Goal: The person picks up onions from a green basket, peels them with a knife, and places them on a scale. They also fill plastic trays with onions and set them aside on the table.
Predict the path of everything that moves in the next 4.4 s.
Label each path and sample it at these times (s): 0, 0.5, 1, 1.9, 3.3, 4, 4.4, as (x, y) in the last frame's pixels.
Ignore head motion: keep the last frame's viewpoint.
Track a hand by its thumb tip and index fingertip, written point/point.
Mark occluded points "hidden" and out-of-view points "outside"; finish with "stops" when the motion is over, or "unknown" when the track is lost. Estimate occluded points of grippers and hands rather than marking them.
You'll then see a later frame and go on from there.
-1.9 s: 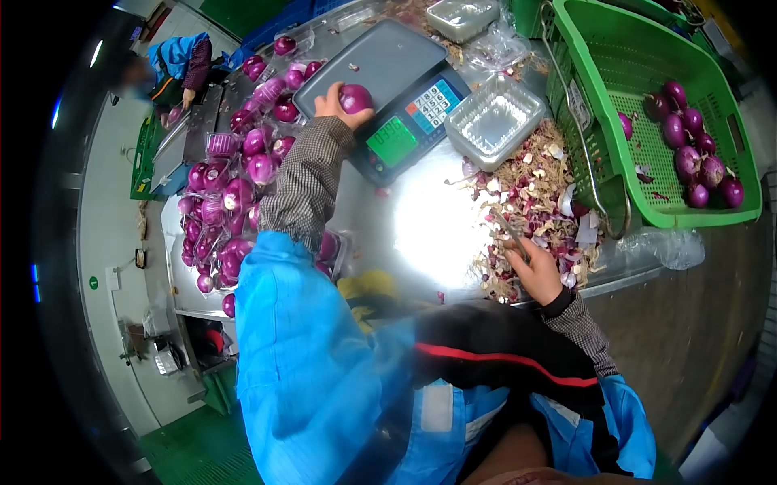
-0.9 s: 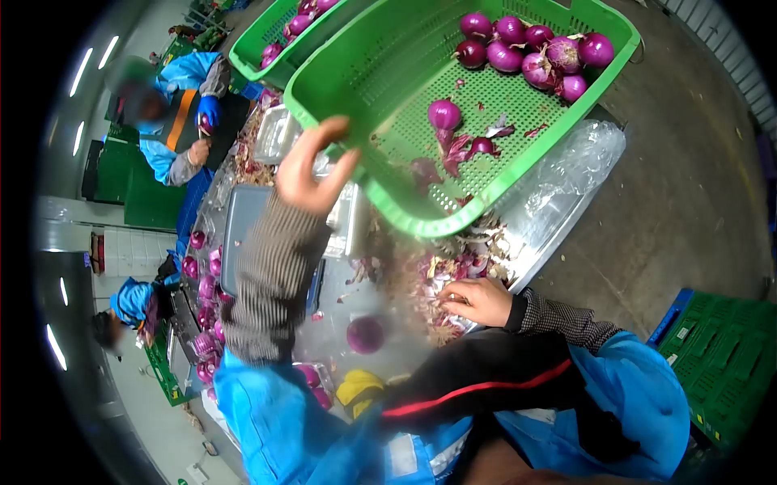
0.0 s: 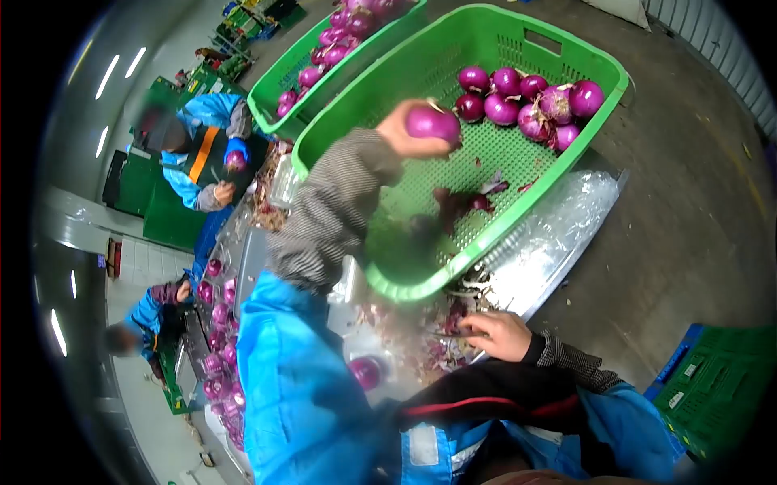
curved knife: (455, 335) (378, 348) (393, 350) (382, 356) hidden (380, 364) (368, 360)
trimmed red onion: (364, 372) (364, 372) (364, 372) (364, 372) (364, 372) (356, 375) (343, 366)
red onion: (432, 126) (350, 337) (359, 360) (381, 358) (396, 364) (396, 376) (372, 361)
left hand: (439, 154)/(429, 114) (367, 371)/(341, 310) (375, 389)/(343, 339) (388, 384)/(369, 342) (379, 368)/(385, 357) (361, 382)/(341, 362) (343, 374)/(325, 361)
right hand: (470, 339)/(464, 324) (409, 342)/(390, 329) (407, 353)/(393, 334) (415, 354)/(398, 339) (389, 391)/(382, 351) (378, 385)/(383, 372) (363, 372)/(372, 357)

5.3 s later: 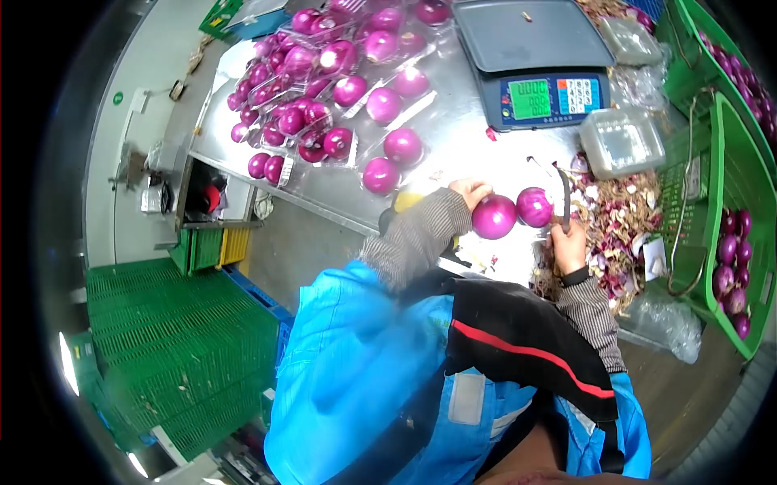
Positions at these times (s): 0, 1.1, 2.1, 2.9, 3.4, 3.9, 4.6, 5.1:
curved knife: (566, 200) (400, 173) (593, 132) (606, 138) (574, 181) (537, 236) (562, 252) (559, 265)
trimmed red onion: (494, 217) (375, 171) stops
red onion: (534, 206) (403, 148) stops
clear plastic tray: (514, 213) (392, 163) stops
clear plastic tray: hidden hidden (629, 139) (621, 142) (563, 175) (533, 203) (536, 208) (530, 211)
clear plastic tray: hidden hidden hidden (621, 142) (565, 175) (529, 200) (484, 181) (485, 167)
clear tray of two red onions: (392, 161) (326, 186) (342, 194) stops
left hand: (488, 189)/(487, 188) (306, 166)/(308, 168) (341, 140)/(342, 136) (413, 149)/(414, 143) (465, 147)/(470, 144) (526, 174)/(540, 183) (481, 153)/(499, 166) (505, 120)/(501, 91)
right hand: (552, 225)/(548, 222) (393, 189)/(387, 190) (605, 154)/(608, 153) (609, 165)/(619, 164) (569, 213)/(576, 212) (531, 245)/(537, 239) (576, 243)/(582, 244) (562, 272)/(577, 263)

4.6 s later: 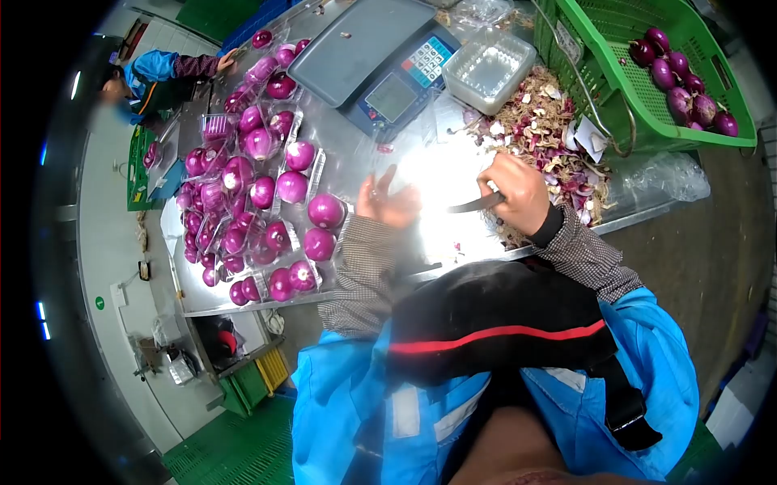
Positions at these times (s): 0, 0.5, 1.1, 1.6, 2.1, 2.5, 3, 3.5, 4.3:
curved knife: (478, 204) (496, 214) (616, 198) (650, 200) (628, 178) (596, 150) (574, 164) (582, 140) (556, 183)
large red onion: (725, 124) (725, 124) (725, 124) (726, 129) (696, 63) (569, 134) (521, 176) (537, 156) (524, 186)
clear plastic tray: (447, 182) (487, 191) stops
clear plastic tray: (395, 192) (398, 176) stops
left hand: (369, 175)/(396, 171) (358, 139)/(342, 119) (705, 94)/(718, 84) (721, 140)/(735, 123) (723, 71)/(703, 51) (593, 148)/(567, 98) (533, 194)/(520, 137) (540, 197)/(528, 121) (524, 211)/(529, 153)
right hand: (487, 186)/(490, 184) (506, 217)/(511, 200) (619, 207)/(622, 189) (652, 206)/(652, 190) (672, 196)/(669, 183) (616, 175)/(622, 150) (576, 174)/(576, 154) (571, 161)/(548, 149) (567, 190)/(569, 160)

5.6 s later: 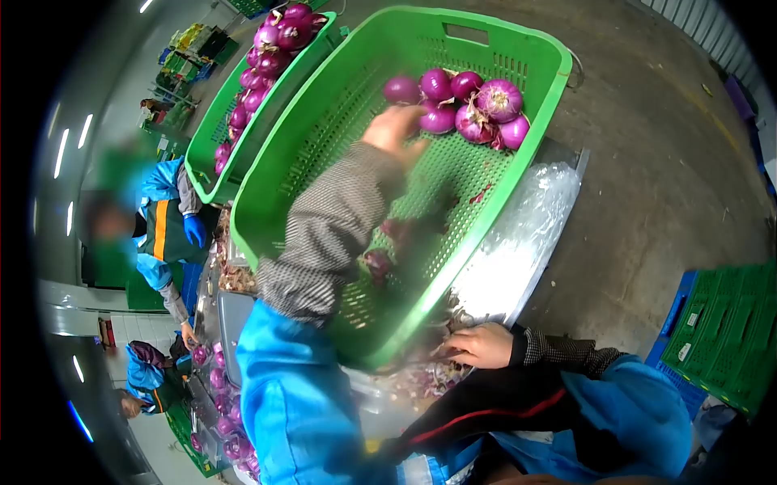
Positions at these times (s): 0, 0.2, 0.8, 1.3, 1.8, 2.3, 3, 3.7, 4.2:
curved knife: (443, 353) (459, 338) (458, 345) (458, 351) (365, 397) (352, 419) (360, 428) (363, 431) (365, 434)
dark red onion: (402, 122) (402, 122) (404, 118) (351, 127) (312, 393) (346, 437) (353, 433) (335, 436) (357, 442)
left hand: (423, 143)/(423, 112) (463, 132)/(460, 97) (421, 132)/(389, 110) (354, 136)/(346, 120) (314, 416)/(298, 360) (359, 451)/(326, 417) (351, 449)/(341, 410) (340, 457)/(324, 416) (334, 451)/(366, 421)
right hand: (453, 361)/(449, 349) (466, 345)/(458, 332) (476, 324)/(469, 311) (467, 357)/(461, 341) (395, 407)/(377, 395) (378, 416)/(363, 410) (390, 419)/(367, 414) (415, 384)/(399, 376) (386, 422)/(368, 420)

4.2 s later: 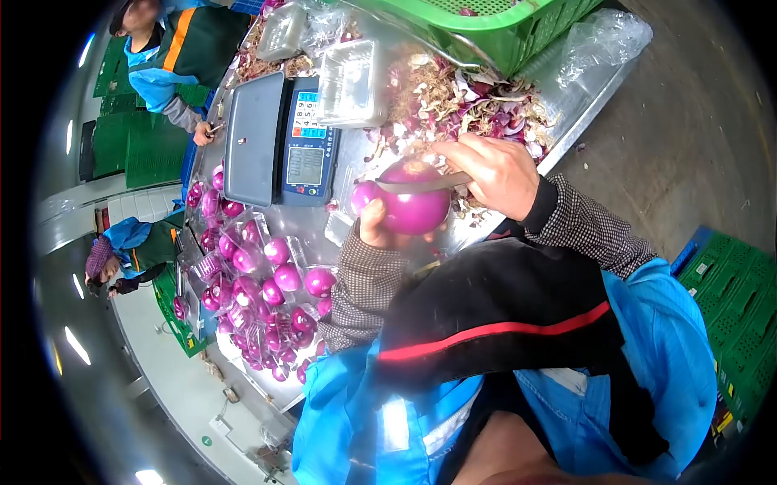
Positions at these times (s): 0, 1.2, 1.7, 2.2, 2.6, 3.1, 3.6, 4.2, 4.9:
curved knife: (427, 184) (432, 172) (426, 173) (419, 174) (431, 174) (444, 174) (447, 170) (471, 156) (448, 174)
dark red onion: (412, 198) (407, 176) (397, 184) (419, 182) (423, 161) (409, 185) (417, 202) (392, 171) (445, 205)
left hand: (376, 200)/(429, 169) (445, 196)/(381, 145) (437, 203)/(367, 152) (457, 212)/(404, 149) (407, 176)/(408, 153) (395, 200)/(420, 158) (415, 227)/(411, 162) (429, 190)/(359, 150) (433, 208)/(423, 190)
right hand: (462, 168)/(443, 150) (479, 169)/(458, 142) (493, 154)/(484, 133) (441, 174)/(431, 146) (446, 182)/(434, 130) (466, 175)/(457, 158) (482, 170)/(460, 152) (468, 166)/(467, 142) (449, 218)/(440, 173)

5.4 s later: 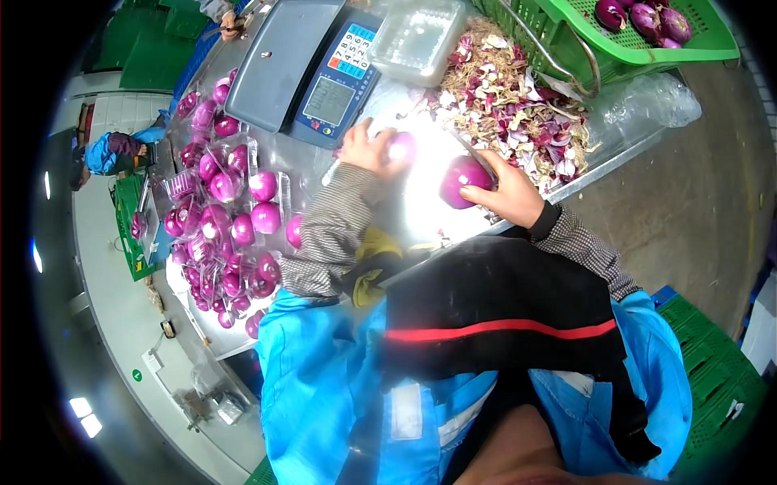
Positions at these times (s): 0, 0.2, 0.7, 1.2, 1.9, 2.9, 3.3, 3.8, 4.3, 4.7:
curved knife: (476, 155) (452, 152) (470, 158) (483, 149) (400, 175) (449, 192) (488, 163) hidden hidden hidden
large red onion: (398, 149) (387, 148) (410, 174) (412, 179) (272, 240) (300, 269) hidden hidden hidden hidden
dark red onion: (465, 182) (430, 169) (452, 160) (460, 159) (273, 196) (297, 235) hidden hidden hidden hidden
red onion: (609, 15) (609, 15) (609, 15) (609, 15) (609, 15) (609, 15) (609, 15) (609, 15) (620, 10) outside
clear plastic tray: (413, 160) (413, 160) (432, 170) (440, 169) (282, 219) (302, 251) hidden hidden hidden hidden
clear plastic tray: hidden hidden hidden hidden hidden (341, 198) (377, 190) stops
left hand: (405, 164)/(393, 131) (377, 153)/(368, 133) (395, 184)/(380, 175) (404, 155)/(403, 147) (254, 250)/(256, 244) (356, 214)/(333, 199) (370, 129)/(355, 100) (638, 15)/(654, 1) (623, 22)/outside unknown
right hand: (463, 189)/(471, 155) (435, 172)/(447, 149) (474, 178)/(483, 166) (481, 173)/(483, 158) (410, 199)/(410, 197) (444, 203)/(446, 197) (498, 183)/(497, 176) (579, 147)/(574, 140) (607, 146)/(603, 140) (621, 135)/(619, 127)

